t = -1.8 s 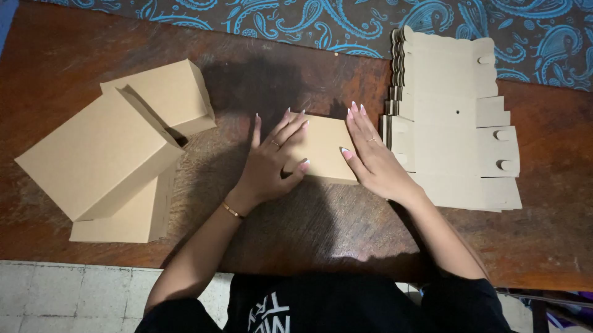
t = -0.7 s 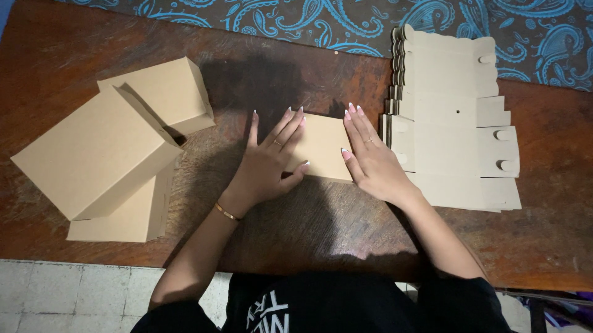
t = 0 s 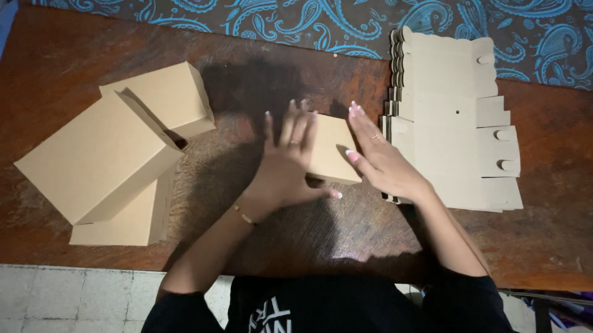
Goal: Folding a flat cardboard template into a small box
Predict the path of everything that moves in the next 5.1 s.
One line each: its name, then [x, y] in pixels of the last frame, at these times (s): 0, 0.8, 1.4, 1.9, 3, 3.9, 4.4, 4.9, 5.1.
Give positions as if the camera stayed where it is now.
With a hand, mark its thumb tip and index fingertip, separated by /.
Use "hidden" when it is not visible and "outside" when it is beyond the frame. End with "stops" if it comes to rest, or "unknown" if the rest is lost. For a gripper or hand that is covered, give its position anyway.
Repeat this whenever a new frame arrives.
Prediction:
small folded cardboard box: [321, 148] [235, 24] [224, 35] stops
flat cardboard box template: [451, 121] [451, 121] [451, 121] [451, 121] [450, 124] [460, 120] [458, 120] [462, 120] [469, 119]
left hand: [341, 198]/[316, 118] [240, 52]/[232, 26] [237, 69]/outside unknown
right hand: [345, 152]/[348, 110] [408, 129]/[418, 82] [408, 128]/[417, 83] [468, 93]/[484, 73] [481, 112]/[486, 99] [496, 111]/[496, 114] [503, 107]/[503, 109] [511, 107]/[526, 126] [523, 106]/[523, 115]

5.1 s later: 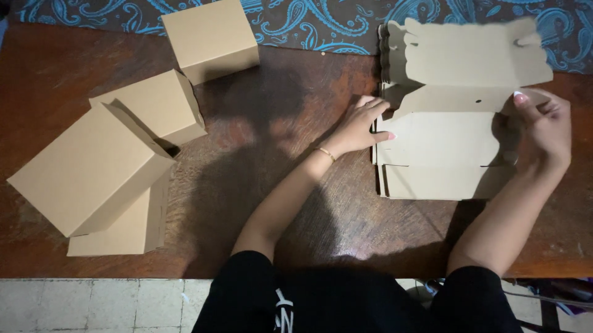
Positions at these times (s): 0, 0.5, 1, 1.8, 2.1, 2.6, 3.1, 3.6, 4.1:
flat cardboard box template: [461, 110] [460, 109] [463, 108] [462, 105] [443, 100] [353, 114] [311, 139] [310, 141] [314, 146]
left hand: [393, 137]/[391, 107] [394, 131]/[396, 115] [407, 154]/[401, 126] [419, 147]/[423, 149] [390, 119]/[402, 121] [290, 136]/[300, 134] [262, 182]/[247, 145] [318, 220]/[311, 165] [320, 139]/[306, 98]
right hand: [515, 94]/[516, 103] [501, 100]/[505, 102] [498, 104]/[510, 112] [490, 106]/[498, 111] [485, 114]/[486, 113] [447, 107]/[457, 99] [377, 154]/[380, 135] [338, 148]/[341, 118] [318, 99]/[334, 65]

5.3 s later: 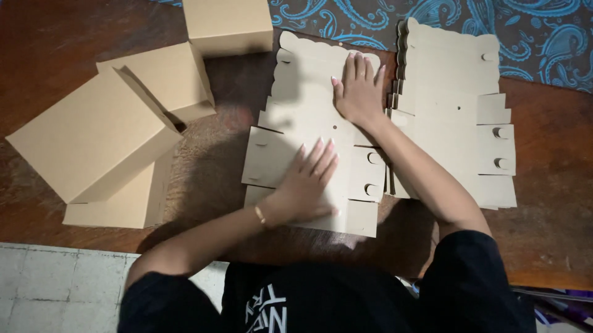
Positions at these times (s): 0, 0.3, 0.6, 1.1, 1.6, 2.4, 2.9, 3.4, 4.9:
left hand: [340, 208]/[337, 152] [337, 217]/[342, 166] [337, 219]/[343, 167] [337, 219]/[343, 168] [337, 219]/[342, 168] [327, 227]/[335, 174] [328, 227]/[338, 177] [326, 229]/[336, 179] [326, 231]/[330, 171]
right hand: [335, 79]/[352, 55] [329, 41]/[348, 38] [330, 34]/[348, 38] [304, 90]/[322, 56] [285, 98]/[298, 56] [331, 82]/[347, 49] [347, 52]/[354, 51] [329, 157]/[325, 115] [336, 171]/[326, 121]

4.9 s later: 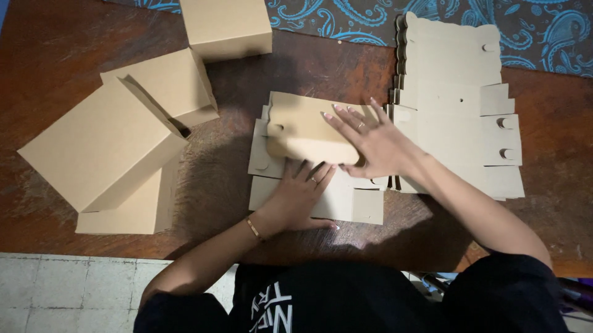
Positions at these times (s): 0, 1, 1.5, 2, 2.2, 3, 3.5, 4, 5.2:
flat cardboard box template: [321, 142] [321, 124] [322, 123] [320, 132] [321, 133] [316, 103] [320, 104] [313, 107] [328, 147]
left hand: [334, 228]/[335, 168] [346, 186]/[346, 176] [343, 157]/[341, 138] [296, 109]/[299, 91] [286, 119]/[291, 97] [263, 103]/[270, 87] [288, 119]/[262, 67] [250, 96]/[246, 59] [303, 119]/[277, 57]
right hand: [341, 168]/[329, 119] [342, 141]/[348, 122] [336, 150]/[342, 130] [329, 167]/[341, 142] [331, 188]/[337, 173] [345, 72]/[353, 60] [332, 81]/[337, 66] [362, 88]/[352, 76] [367, 90]/[381, 63]

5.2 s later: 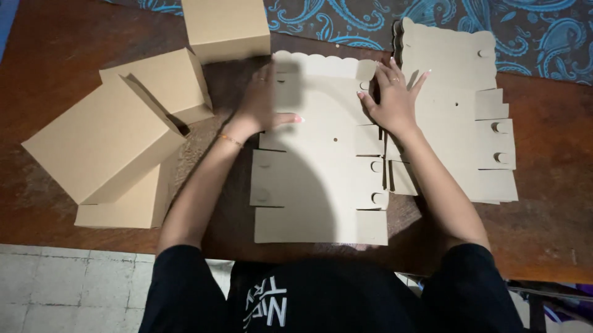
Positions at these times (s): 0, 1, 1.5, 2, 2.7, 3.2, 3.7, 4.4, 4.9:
flat cardboard box template: [322, 148] [322, 146] [322, 146] [315, 151] [311, 149] [310, 148] [310, 148] [315, 148] [315, 148]
left hand: [299, 120]/[274, 60] [301, 103]/[281, 62] [301, 102]/[282, 62] [288, 102]/[273, 60] [294, 94]/[299, 67] [304, 104]/[298, 67] [305, 104]/[298, 67] [311, 104]/[302, 63] [303, 99]/[277, 55]
right hand: [361, 93]/[375, 67] [345, 97]/[352, 68] [345, 94]/[351, 70] [337, 101]/[343, 75] [336, 107]/[345, 74] [368, 77]/[368, 71] [370, 75]/[364, 79] [319, 119]/[341, 78] [320, 117]/[341, 77]

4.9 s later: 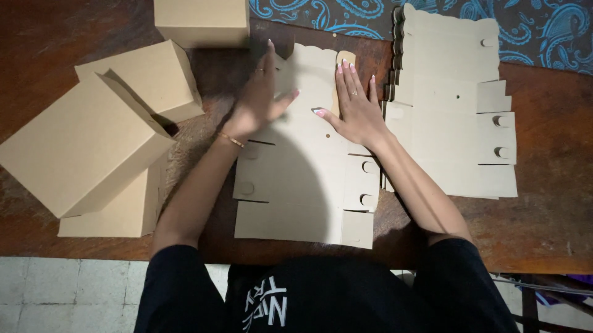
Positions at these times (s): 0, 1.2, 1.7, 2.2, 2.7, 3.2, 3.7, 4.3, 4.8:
left hand: [299, 92]/[271, 45] [329, 116]/[303, 64] [321, 103]/[297, 53] [322, 103]/[298, 53] [303, 108]/[281, 49] [280, 67]/[275, 77] [312, 105]/[290, 57] [315, 110]/[303, 55] [316, 109]/[303, 55]
right hand: [317, 112]/[339, 69] [320, 109]/[339, 68] [355, 88]/[370, 95] [338, 96]/[355, 92] [319, 109]/[335, 74] [320, 110]/[336, 74] [320, 110]/[336, 73] [312, 115]/[335, 75] [311, 120]/[343, 60]

